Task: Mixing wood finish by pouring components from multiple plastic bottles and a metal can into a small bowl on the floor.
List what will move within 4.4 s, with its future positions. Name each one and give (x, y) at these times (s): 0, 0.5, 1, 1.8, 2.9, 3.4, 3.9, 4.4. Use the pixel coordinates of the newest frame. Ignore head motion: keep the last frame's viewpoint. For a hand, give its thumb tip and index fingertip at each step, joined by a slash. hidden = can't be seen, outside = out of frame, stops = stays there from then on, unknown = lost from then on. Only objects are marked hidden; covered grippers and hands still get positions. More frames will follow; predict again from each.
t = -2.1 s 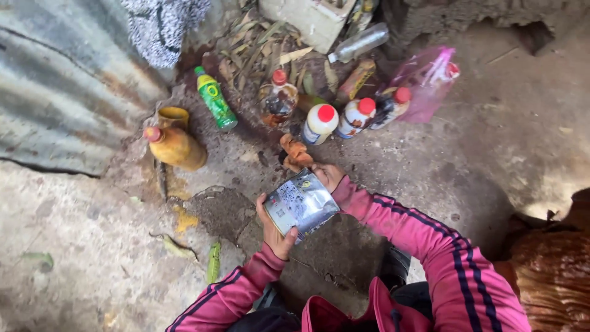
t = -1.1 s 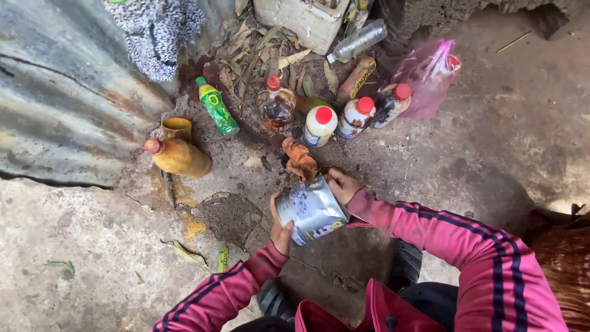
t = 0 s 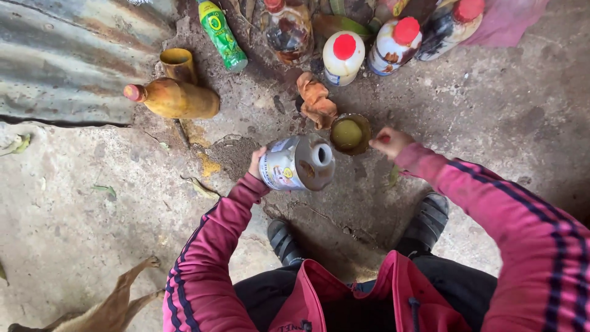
silver metal can with label: (297, 164) (286, 156) (292, 160) (295, 159) (288, 161) (286, 164) (274, 160) (277, 180)
small stained mixing bowl: (350, 135) (349, 143) (341, 150) (345, 149) (344, 152) (343, 148) (350, 140) (350, 140)
left hand: (264, 151)/(282, 147) (260, 137)/(275, 134) (272, 147)/(277, 130) (278, 140)/(275, 129) (263, 140)/(277, 134) (257, 140)/(277, 142) (239, 144)/(274, 144) (253, 148)/(286, 145)
right hand: (372, 143)/(378, 139) (368, 138)/(368, 130) (356, 146)/(360, 139) (353, 148)/(359, 141) (360, 151)/(361, 138) (362, 150)/(362, 139) (372, 133)/(377, 125) (328, 169)/(328, 133)

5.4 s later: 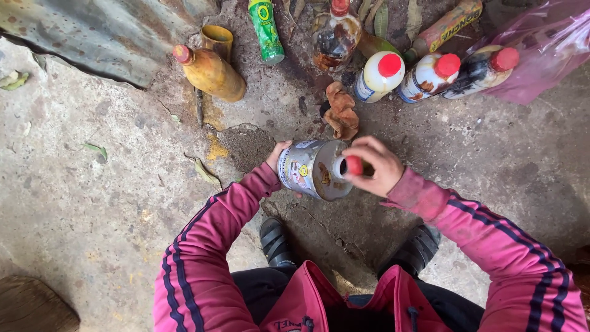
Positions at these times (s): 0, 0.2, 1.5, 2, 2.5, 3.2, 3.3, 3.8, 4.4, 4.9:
silver metal can with label: (313, 169) (317, 171) (318, 188) (313, 177) (312, 178) (313, 175) (310, 178) (293, 190) (312, 171) (316, 169)
red screw cap of the can: (354, 165) (369, 160) hidden (361, 152) (364, 146) (368, 139) (367, 147) (353, 148) (341, 171) (349, 168)
left hand: (287, 138)/(313, 152) (289, 140)/(315, 153) (297, 159)/(316, 169) (288, 153)/(312, 162) (287, 152)/(311, 160) (287, 153)/(313, 160) (287, 152)/(310, 156) (278, 147)/(316, 156) (287, 142)/(323, 147) (285, 137)/(316, 133)
right hand: (348, 174)/(347, 154) (357, 162)/(352, 157) (348, 179)/(342, 174) (348, 154)/(345, 145) (337, 165)/(337, 162) (363, 139)/(364, 125) (363, 146)/(359, 132) (358, 156)/(349, 133) (340, 185)/(332, 160) (348, 178)/(339, 159)

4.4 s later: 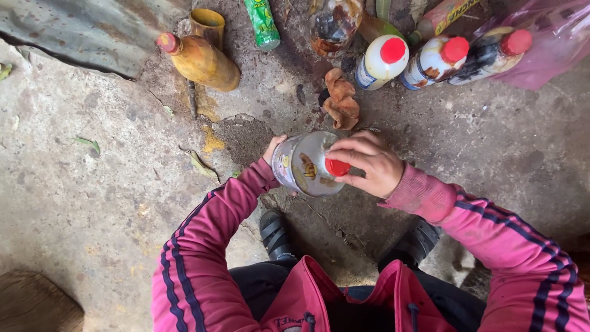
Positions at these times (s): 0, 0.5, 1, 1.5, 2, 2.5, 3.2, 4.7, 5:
silver metal can with label: (307, 164) (312, 162) (316, 162) (327, 153) (330, 162) (321, 144) (322, 152) (325, 161) (327, 159)
red screw cap of the can: (337, 165) (346, 161) (354, 157) (368, 134) (371, 159) (383, 94) (363, 151) (369, 162) (374, 158)
left hand: (281, 133)/(319, 138) (279, 129)/(311, 124) (280, 131)/(305, 119) (295, 132)/(311, 115) (294, 136)/(326, 146) (291, 130)/(318, 131) (257, 143)/(283, 138) (254, 153)/(279, 141) (277, 128)/(302, 115)
right hand: (336, 179)/(328, 154) (345, 171)/(335, 152) (350, 171)/(349, 147) (361, 137)/(370, 133) (370, 176)/(359, 146) (373, 113)/(377, 88) (356, 171)/(356, 137) (363, 186)/(360, 162) (369, 180)/(366, 145)

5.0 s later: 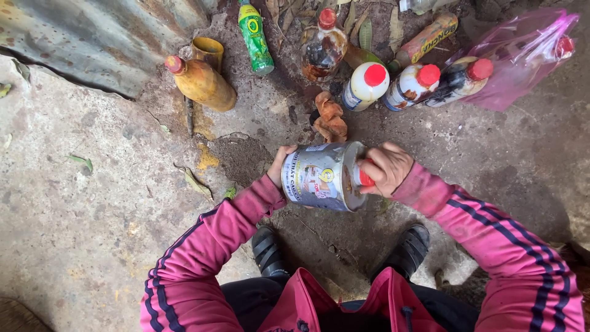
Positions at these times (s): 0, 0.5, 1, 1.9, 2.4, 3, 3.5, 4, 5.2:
silver metal can with label: (322, 176) (321, 161) (321, 176) hidden hidden (361, 159) (338, 159) (333, 161) (334, 164)
red screw cap of the can: (366, 174) (363, 148) (366, 177) (403, 126) (416, 146) (401, 153) (387, 159) (371, 134) (385, 169)
left hand: (275, 148)/(298, 136) (283, 142)/(305, 127) (288, 147)/(308, 146) unknown
right hand: (362, 194)/(358, 162) (358, 156)/(359, 137) (357, 182)/(362, 157) (396, 134)/(410, 118) (407, 151)/(416, 127) (397, 123)/(395, 103) (376, 186)/(382, 138) (367, 143)/(374, 126) (382, 184)/(377, 146)

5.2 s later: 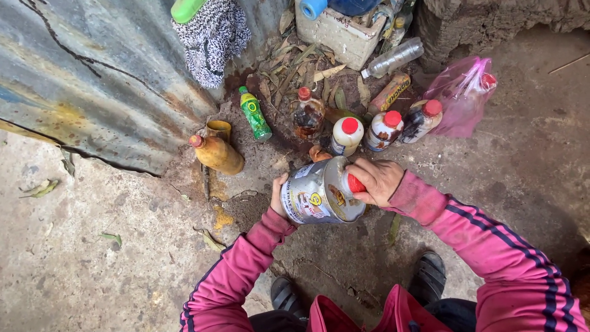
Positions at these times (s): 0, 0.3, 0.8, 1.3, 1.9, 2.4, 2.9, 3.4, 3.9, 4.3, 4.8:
silver metal can with label: (321, 192) (315, 192) (316, 191) (298, 197) (289, 204) (302, 213) (297, 215) stops
red screw cap of the can: (356, 183) (353, 181) (353, 173) (367, 167) (336, 208) (321, 230) (316, 234) stops
left hand: (273, 167)/(298, 158) (274, 166)/(298, 158) (278, 186)/(297, 155) (264, 182)/(287, 173) (262, 196)/(273, 187) (290, 202)/(289, 204) (294, 212)/(292, 208) stops
right hand: (357, 195)/(345, 165) (353, 194)/(347, 166) (357, 188)/(354, 162) (365, 177)/(365, 157) (298, 206)/(304, 201) (312, 212)/(316, 200) (307, 218)/(309, 201) stops

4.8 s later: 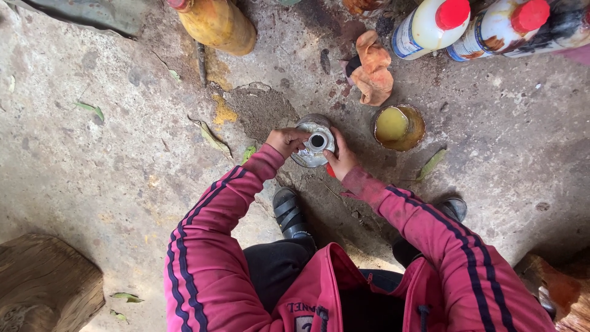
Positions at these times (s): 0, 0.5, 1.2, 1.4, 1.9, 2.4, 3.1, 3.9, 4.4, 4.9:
left hand: (308, 138)/(311, 135) (308, 137)/(312, 136) (306, 135)/(310, 132) (308, 137)/(311, 134) (313, 133)/(316, 131) (330, 133)/(325, 137) (319, 126)/(320, 127) (327, 130)/(327, 131) (268, 108)/(282, 97) (320, 128)/(318, 129)

